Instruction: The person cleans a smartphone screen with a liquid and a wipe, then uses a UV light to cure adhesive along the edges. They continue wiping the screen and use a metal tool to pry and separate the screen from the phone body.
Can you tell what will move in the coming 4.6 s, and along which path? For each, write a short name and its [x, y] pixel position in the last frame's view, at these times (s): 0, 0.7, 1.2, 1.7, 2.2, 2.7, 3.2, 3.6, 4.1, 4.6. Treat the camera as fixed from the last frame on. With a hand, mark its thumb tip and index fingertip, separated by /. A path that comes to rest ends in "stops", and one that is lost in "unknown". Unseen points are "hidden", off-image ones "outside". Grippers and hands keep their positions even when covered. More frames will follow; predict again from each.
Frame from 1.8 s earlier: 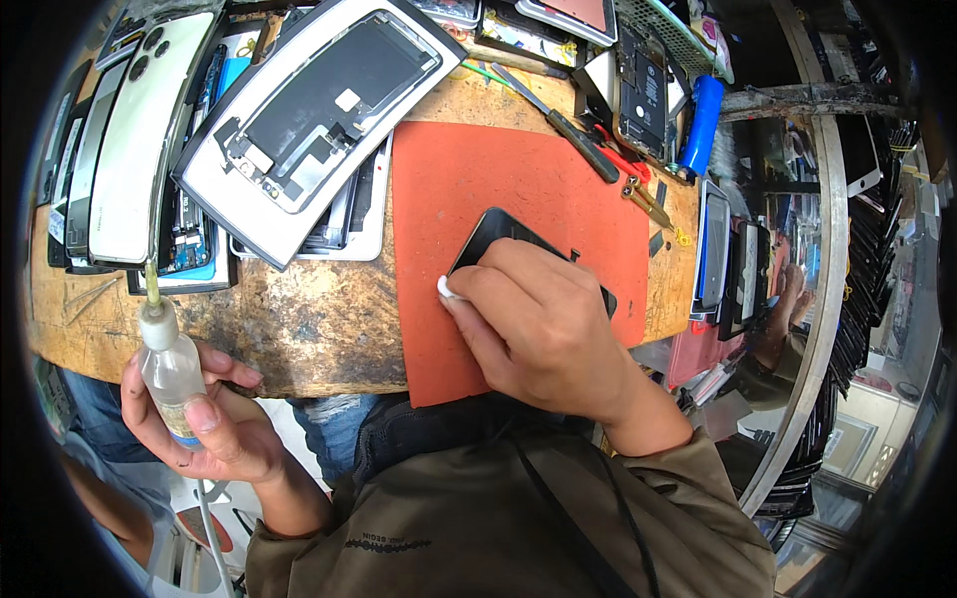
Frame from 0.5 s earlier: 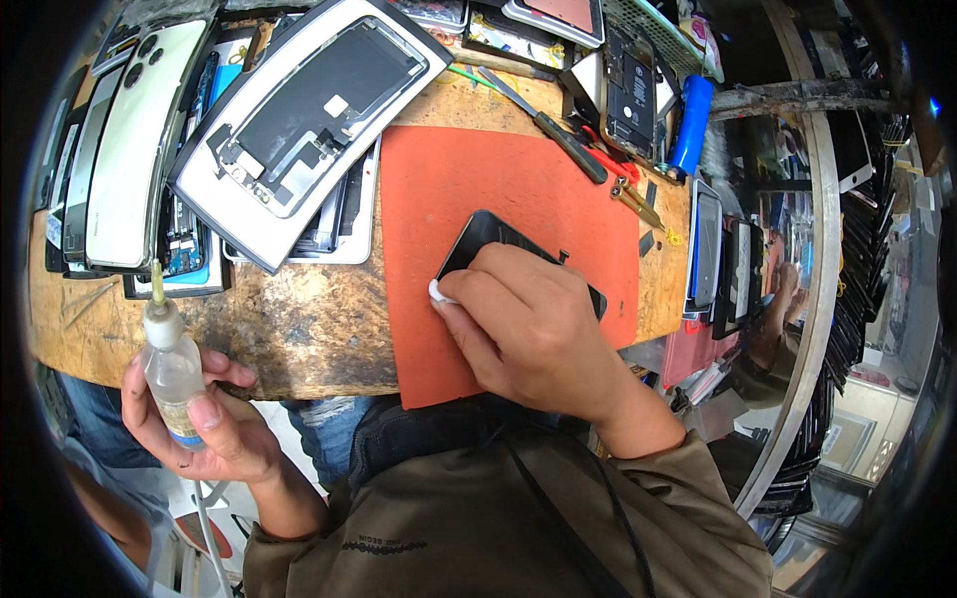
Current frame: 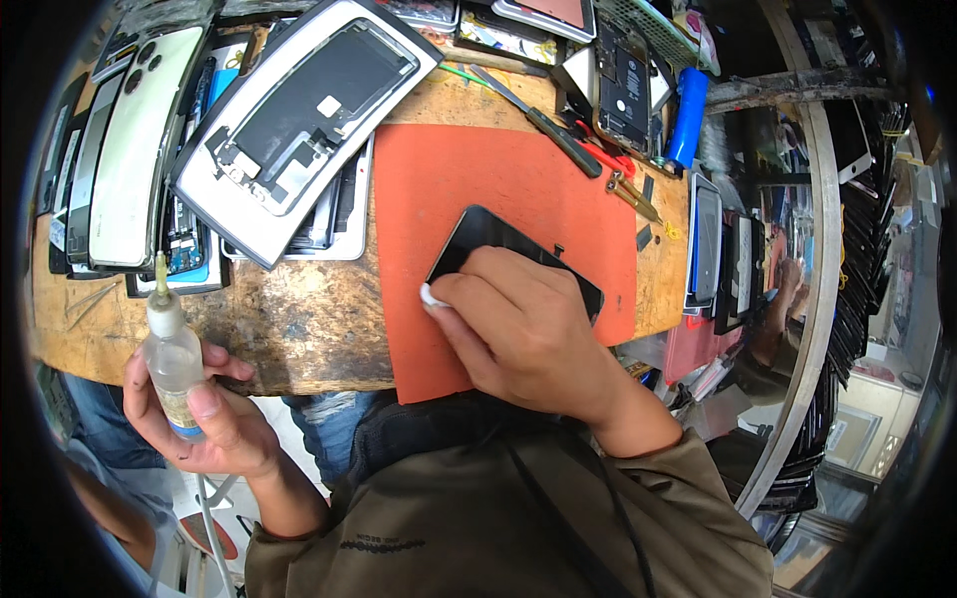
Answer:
clear needle-tip squeeze bottle: [175, 371] [179, 371] [182, 392] [185, 374] [184, 376] [180, 366] [159, 322] [164, 329] [189, 346] [189, 346]
small white wipe: [431, 296] [446, 292] [458, 236] [476, 236] [453, 248] [511, 256] [537, 249] [621, 279] hidden hidden
black phone screen panel: [511, 275] [513, 275] [502, 282] [513, 293] [515, 296] [515, 296] [515, 296] [515, 296] [515, 296] [518, 307]
left hand: [187, 391]/[136, 347] [191, 387]/[139, 346] [197, 407]/[136, 364] [201, 386]/[142, 350] [203, 393]/[143, 351] [191, 381]/[142, 344] [163, 331]/[124, 307] [170, 325]/[128, 301] [361, 344]/[340, 289] [529, 352]/[503, 272]
right hand: [449, 307]/[454, 300] [458, 299]/[468, 287] [474, 246]/[482, 232] [479, 253]/[484, 239] [468, 276]/[480, 272] [517, 268]/[533, 256] [529, 267]/[545, 248] [616, 286]/[625, 270] [679, 4]/[688, 0] outside

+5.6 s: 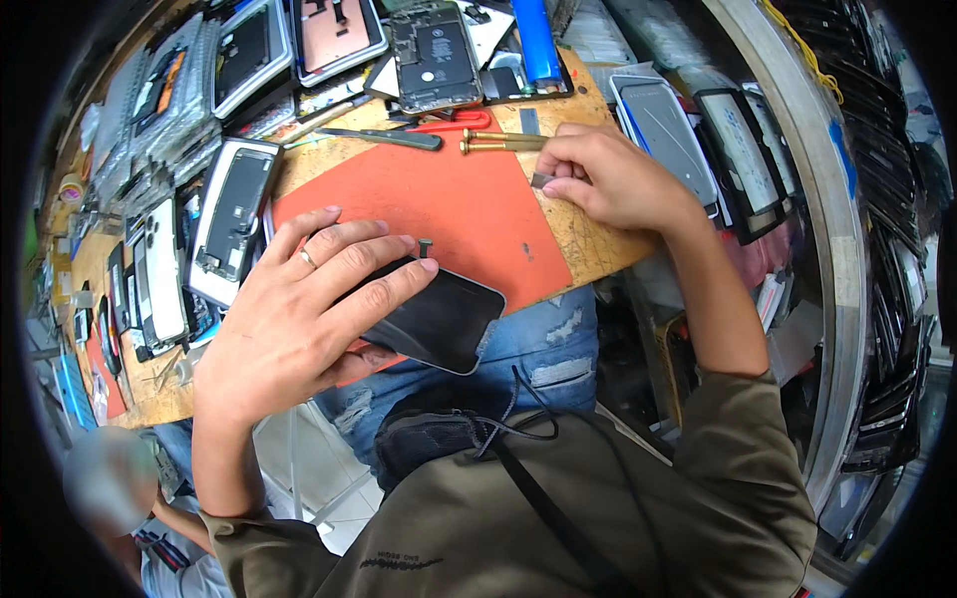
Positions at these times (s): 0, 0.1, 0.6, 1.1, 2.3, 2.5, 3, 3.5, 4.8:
black phone screen panel: [419, 311] [398, 302] [385, 259] [462, 294] [596, 154] [606, 147] [461, 182] [360, 235] [373, 248]
thin metal pry blade: [541, 181] [537, 156] [424, 182] [593, 221] [654, 193] [664, 186] [565, 178] [424, 187] hidden
open phone body with battery: [434, 57] [434, 57] [434, 57] [434, 57] [427, 41] [422, 37] [394, 298] stops
left hand: [388, 363]/[427, 261] [379, 374]/[385, 237] [293, 209]/[406, 235] [346, 349]/[340, 303] [468, 92]/[388, 46] [434, 69]/[366, 41] [362, 368]/[359, 268] [368, 326]/[368, 299] [405, 323]/[387, 280]
right hand: [546, 188]/[544, 167] [540, 169]/[541, 145] [443, 223]/[414, 178] [579, 257]/[556, 203] [646, 195]/[628, 175] [652, 189]/[634, 167] [546, 184]/[530, 153] [420, 199]/[405, 182] [439, 233]/[420, 220]

